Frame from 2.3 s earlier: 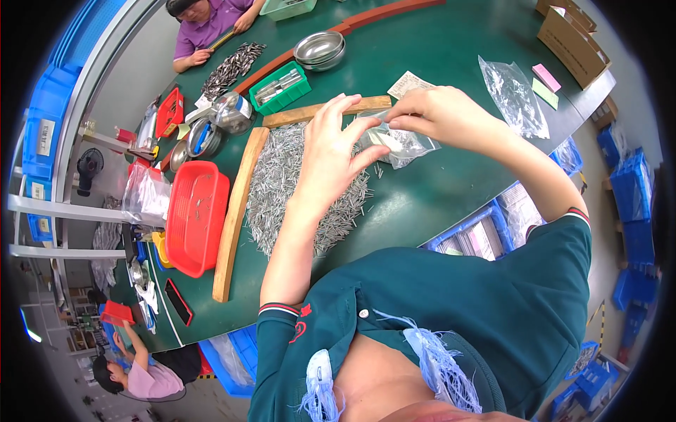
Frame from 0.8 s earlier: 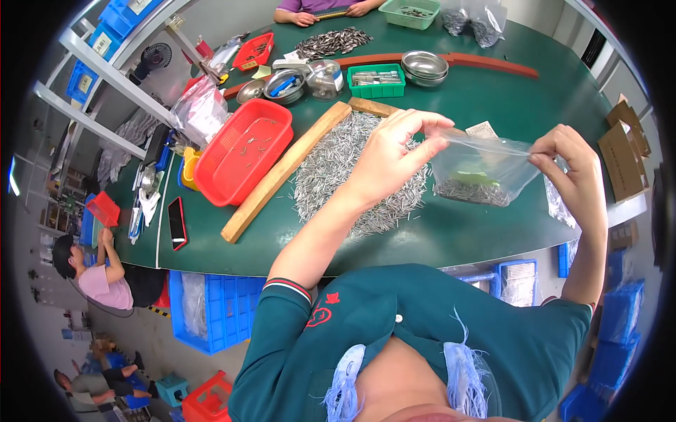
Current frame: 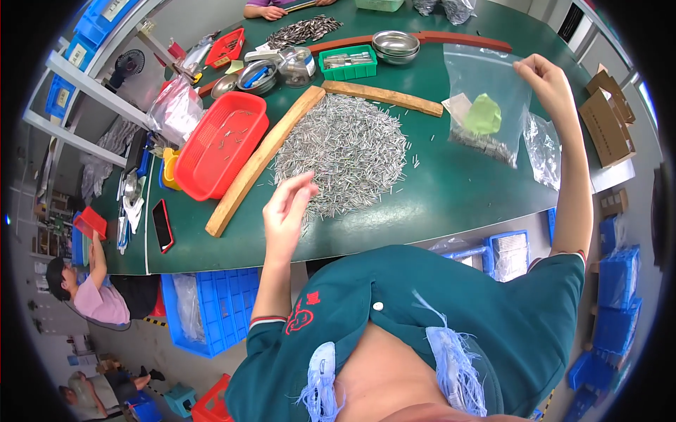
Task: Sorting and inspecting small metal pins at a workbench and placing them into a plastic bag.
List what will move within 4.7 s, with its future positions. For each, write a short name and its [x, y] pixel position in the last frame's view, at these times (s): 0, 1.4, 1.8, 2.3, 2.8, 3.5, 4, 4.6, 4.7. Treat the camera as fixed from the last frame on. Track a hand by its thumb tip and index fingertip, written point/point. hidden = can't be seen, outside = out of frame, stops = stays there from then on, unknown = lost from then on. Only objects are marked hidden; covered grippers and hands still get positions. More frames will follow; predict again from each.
clear zip bag with metal pins and green note: [486, 105] [490, 80] stops
left hand: [307, 190]/[309, 174] [295, 314]/[301, 306] [323, 252]/[314, 248] [324, 259]/[317, 250] [323, 259]/[325, 253] [307, 284]/[306, 275] [257, 210]/[260, 202] [349, 158]/[342, 148] [343, 160]/[340, 153]
right hand: [517, 65]/[521, 70] [417, 131]/[422, 112] [422, 130]/[430, 111] [409, 134]/[406, 114] [422, 135]/[419, 118] [439, 139]/[440, 121] [430, 149]/[426, 135] [361, 156]/[364, 145] [357, 155]/[359, 148]

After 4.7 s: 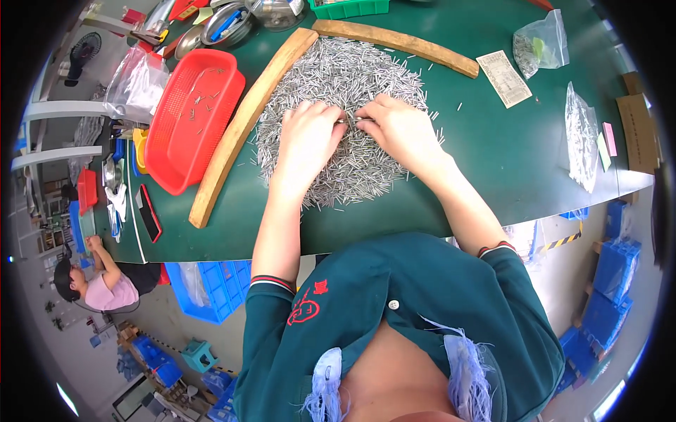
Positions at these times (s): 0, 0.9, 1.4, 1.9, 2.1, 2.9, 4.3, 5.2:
small bunch of metal pins: [355, 119] [352, 118] [354, 119] [353, 120] [353, 120] [364, 109] [366, 99] [359, 121]
left hand: [344, 129]/[339, 118] [346, 125]/[347, 111] [351, 128]/[351, 114] [349, 128]/[351, 114] [348, 128]/[350, 114] [347, 126]/[340, 100] [338, 122]/[339, 113] [350, 128]/[352, 115]
right hand: [362, 123]/[365, 113] [358, 121]/[351, 121] [359, 120]/[354, 125] [359, 123]/[352, 120] [359, 123]/[353, 122] [375, 106]/[363, 117] [376, 103]/[369, 113] [362, 120]/[354, 129]

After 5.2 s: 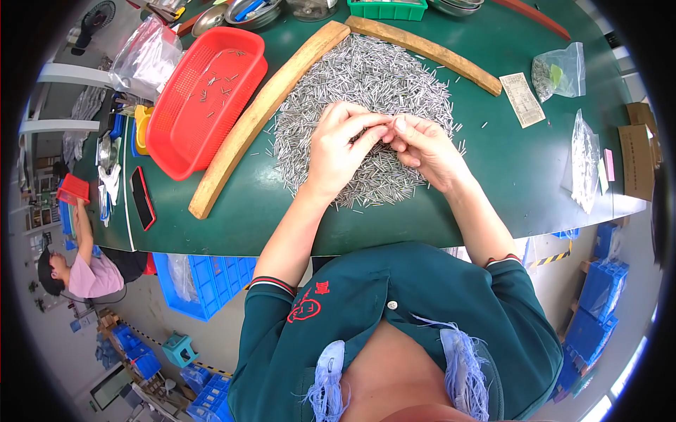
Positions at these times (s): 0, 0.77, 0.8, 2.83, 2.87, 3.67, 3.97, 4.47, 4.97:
left hand: [380, 129]/[384, 116] [348, 109]/[359, 104] [347, 108]/[359, 104] [368, 125]/[371, 116] [369, 126]/[371, 116] [373, 130]/[383, 116] [361, 118]/[365, 98] [371, 125]/[373, 110] [383, 134]/[381, 100]
right hand: [394, 123]/[384, 131] [402, 113]/[392, 120] [403, 114]/[392, 120] [402, 111]/[397, 122] [402, 111]/[397, 123] [390, 123]/[382, 131] [398, 117]/[390, 125] [396, 118]/[384, 124] [391, 125]/[380, 130]

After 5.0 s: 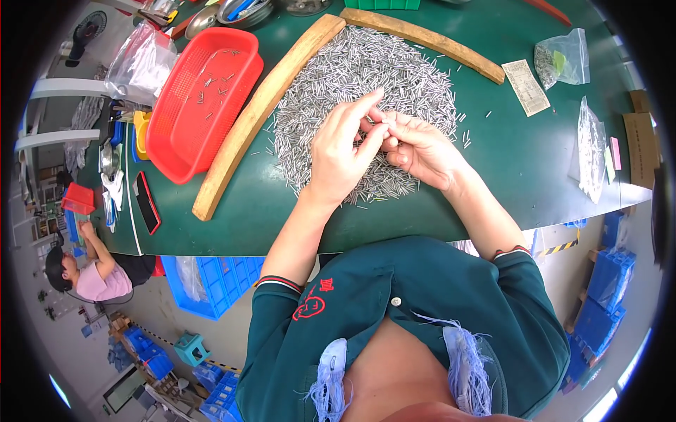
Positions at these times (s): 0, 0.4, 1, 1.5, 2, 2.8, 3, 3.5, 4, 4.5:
small bunch of metal pins: [384, 120] [385, 121] [388, 118] [396, 109] [392, 109] [383, 118] stops
left hand: [384, 128]/[381, 92] [384, 129]/[376, 90] [382, 128]/[376, 88] [353, 129]/[341, 111] [361, 121]/[360, 113] [375, 123]/[372, 116] [377, 125]/[374, 117] [377, 125]/[377, 114] [380, 126]/[378, 113] [378, 125]/[374, 118]
right hand: [392, 118]/[381, 124] [392, 119]/[379, 124] [392, 113]/[379, 126] [400, 104]/[394, 117] [403, 105]/[386, 110] [391, 115]/[389, 122] stops

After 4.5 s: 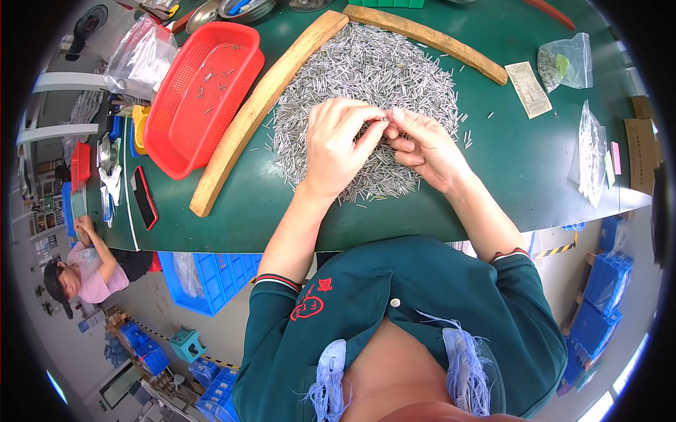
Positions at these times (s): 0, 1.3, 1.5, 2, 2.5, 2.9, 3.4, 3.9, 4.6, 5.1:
small bunch of metal pins: [388, 116] [387, 119] [386, 119] [389, 114] [410, 108] [390, 111] [384, 116] [386, 115] [381, 114] [389, 124]
left hand: [380, 123]/[376, 115] [383, 126]/[376, 119] [381, 124]/[376, 117] [383, 129]/[381, 110] [377, 138]/[363, 119] [369, 121]/[370, 112] [375, 120]/[378, 108] [382, 125]/[384, 108] [373, 121]/[363, 115] [385, 129]/[377, 119]
right hand: [395, 113]/[388, 122] [394, 113]/[391, 127] [394, 113]/[391, 127] [398, 109]/[388, 125] [421, 95]/[405, 97] [399, 111]/[386, 112] [390, 117]/[381, 120] [393, 113]/[388, 127] [391, 113]/[381, 116] [392, 119]/[388, 133]

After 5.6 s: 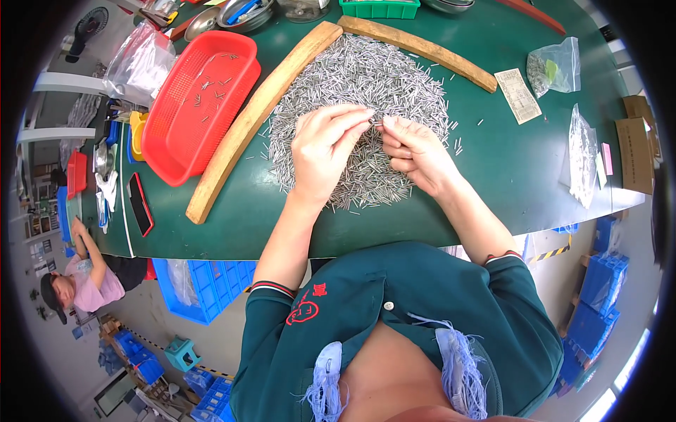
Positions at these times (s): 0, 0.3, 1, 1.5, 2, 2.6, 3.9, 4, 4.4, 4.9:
small bunch of metal pins: [378, 120] [377, 125] [369, 121] [368, 121] [378, 128] [395, 111] [370, 122] [371, 122] [369, 123] [381, 132]
left hand: [365, 126]/[368, 112] [374, 135]/[374, 107] [366, 125]/[360, 93] [365, 125]/[364, 98] [373, 131]/[379, 105] [357, 136]/[343, 120] [363, 127]/[369, 113] [363, 128]/[370, 114] [362, 129]/[369, 116] [376, 133]/[382, 118]
right hand: [388, 120]/[380, 131] [386, 125]/[380, 132] [391, 125]/[374, 121] [390, 128]/[373, 121] [384, 131]/[374, 134] [402, 109]/[396, 118] [387, 123]/[375, 127] [386, 125]/[372, 128] [383, 127]/[369, 129] [379, 130]/[372, 126]

